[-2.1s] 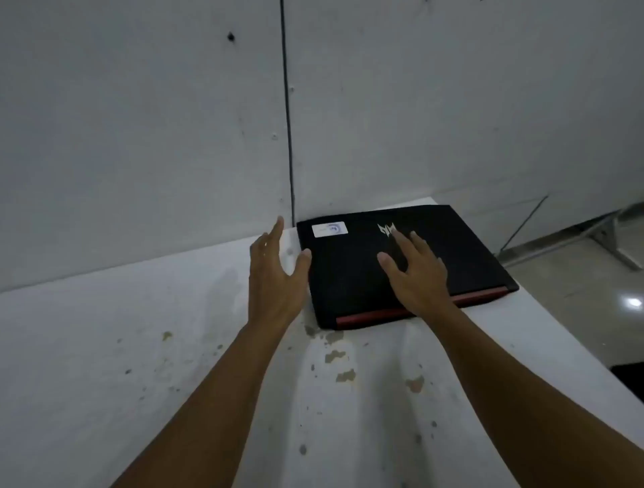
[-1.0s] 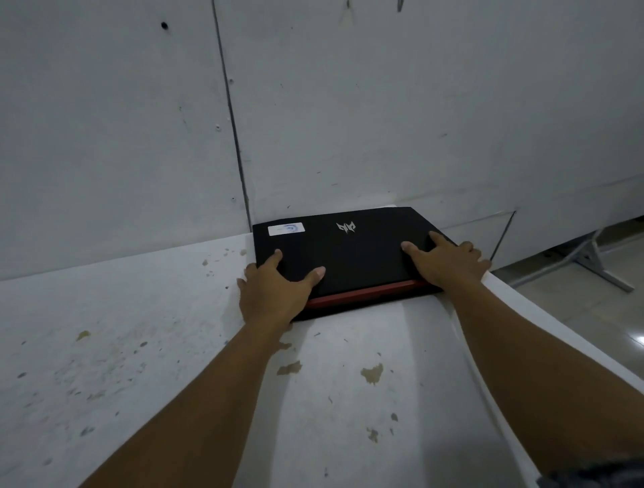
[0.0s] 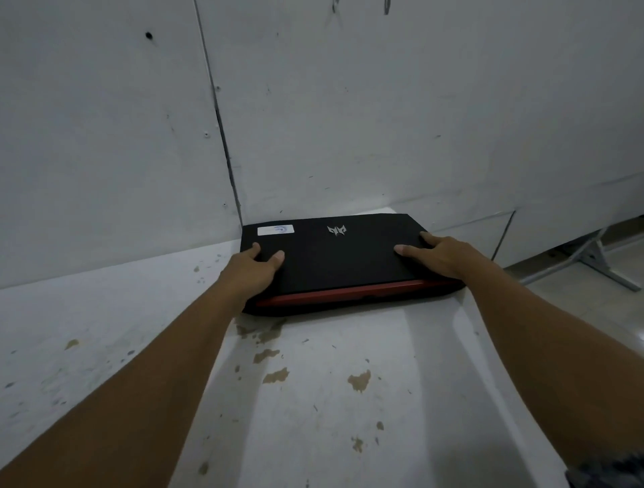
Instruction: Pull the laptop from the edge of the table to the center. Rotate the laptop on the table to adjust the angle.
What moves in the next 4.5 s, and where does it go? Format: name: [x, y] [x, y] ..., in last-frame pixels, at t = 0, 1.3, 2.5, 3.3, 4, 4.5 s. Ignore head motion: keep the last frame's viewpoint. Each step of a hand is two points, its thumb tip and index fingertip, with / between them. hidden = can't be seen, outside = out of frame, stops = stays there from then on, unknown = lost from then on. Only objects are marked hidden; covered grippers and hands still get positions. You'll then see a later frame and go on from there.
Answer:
black laptop with red trim: [344, 260] [224, 309] outside outside outside outside
left hand: [282, 248]/[255, 240] [109, 299]/[60, 261] outside outside outside outside
right hand: [396, 246]/[423, 235] [338, 274]/[379, 242] outside/[285, 486] outside/[276, 487] outside outside

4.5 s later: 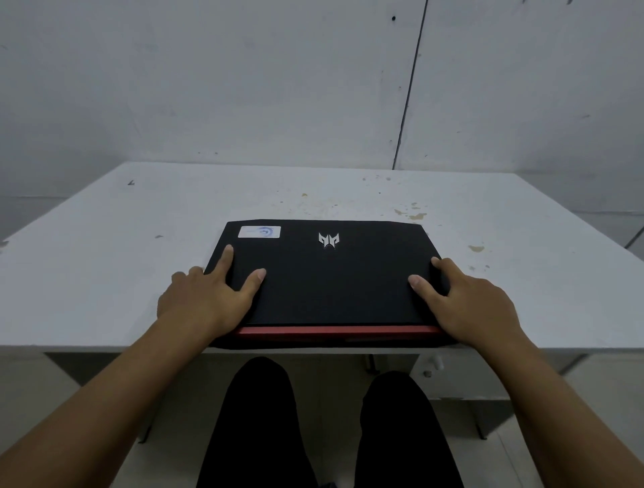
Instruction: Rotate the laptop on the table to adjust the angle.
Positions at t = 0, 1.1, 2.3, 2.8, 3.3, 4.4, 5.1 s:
black laptop with red trim: [329, 278] [329, 272] [326, 261] [329, 259] [330, 257] [340, 252] [343, 250]
left hand: [259, 267]/[227, 240] [261, 257]/[230, 240] [310, 248]/[274, 232] [333, 249]/[294, 228] [353, 250]/[312, 234] [338, 333]/[339, 256] [333, 275]/[320, 265]
right hand: [418, 273]/[436, 256] [405, 278]/[431, 267] [381, 237]/[402, 226] [388, 239]/[406, 228] [394, 252]/[405, 239] [394, 271]/[414, 253] [380, 267]/[406, 242]

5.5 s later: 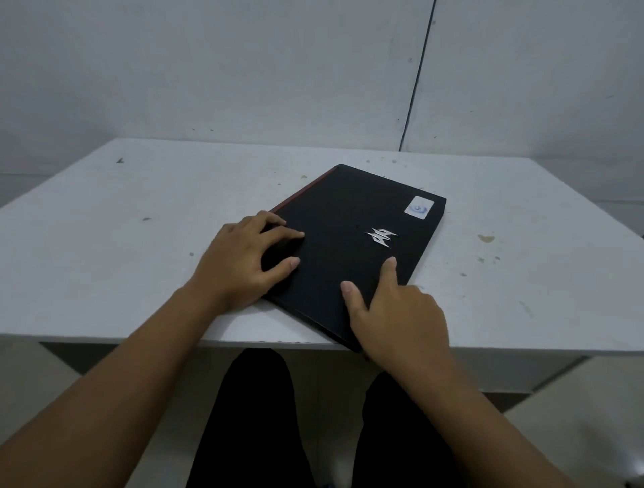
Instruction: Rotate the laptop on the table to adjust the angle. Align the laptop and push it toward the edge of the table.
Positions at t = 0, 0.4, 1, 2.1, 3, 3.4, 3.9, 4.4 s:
black laptop with red trim: [340, 239] [339, 235] [331, 229] [328, 226] [326, 235] [330, 244] [329, 260] [328, 266]
left hand: [295, 253]/[299, 232] [402, 305]/[330, 241] [337, 316]/[315, 237] [315, 294]/[292, 223] [291, 244]/[240, 220] [281, 256]/[241, 225] [279, 280]/[233, 244] [259, 351]/[238, 264]
right hand: [351, 276]/[393, 248] [402, 227]/[416, 221] [387, 231]/[401, 219] [406, 221]/[430, 214] [398, 228]/[428, 215] [406, 247]/[441, 234] [416, 264]/[440, 252] [401, 315]/[437, 270]

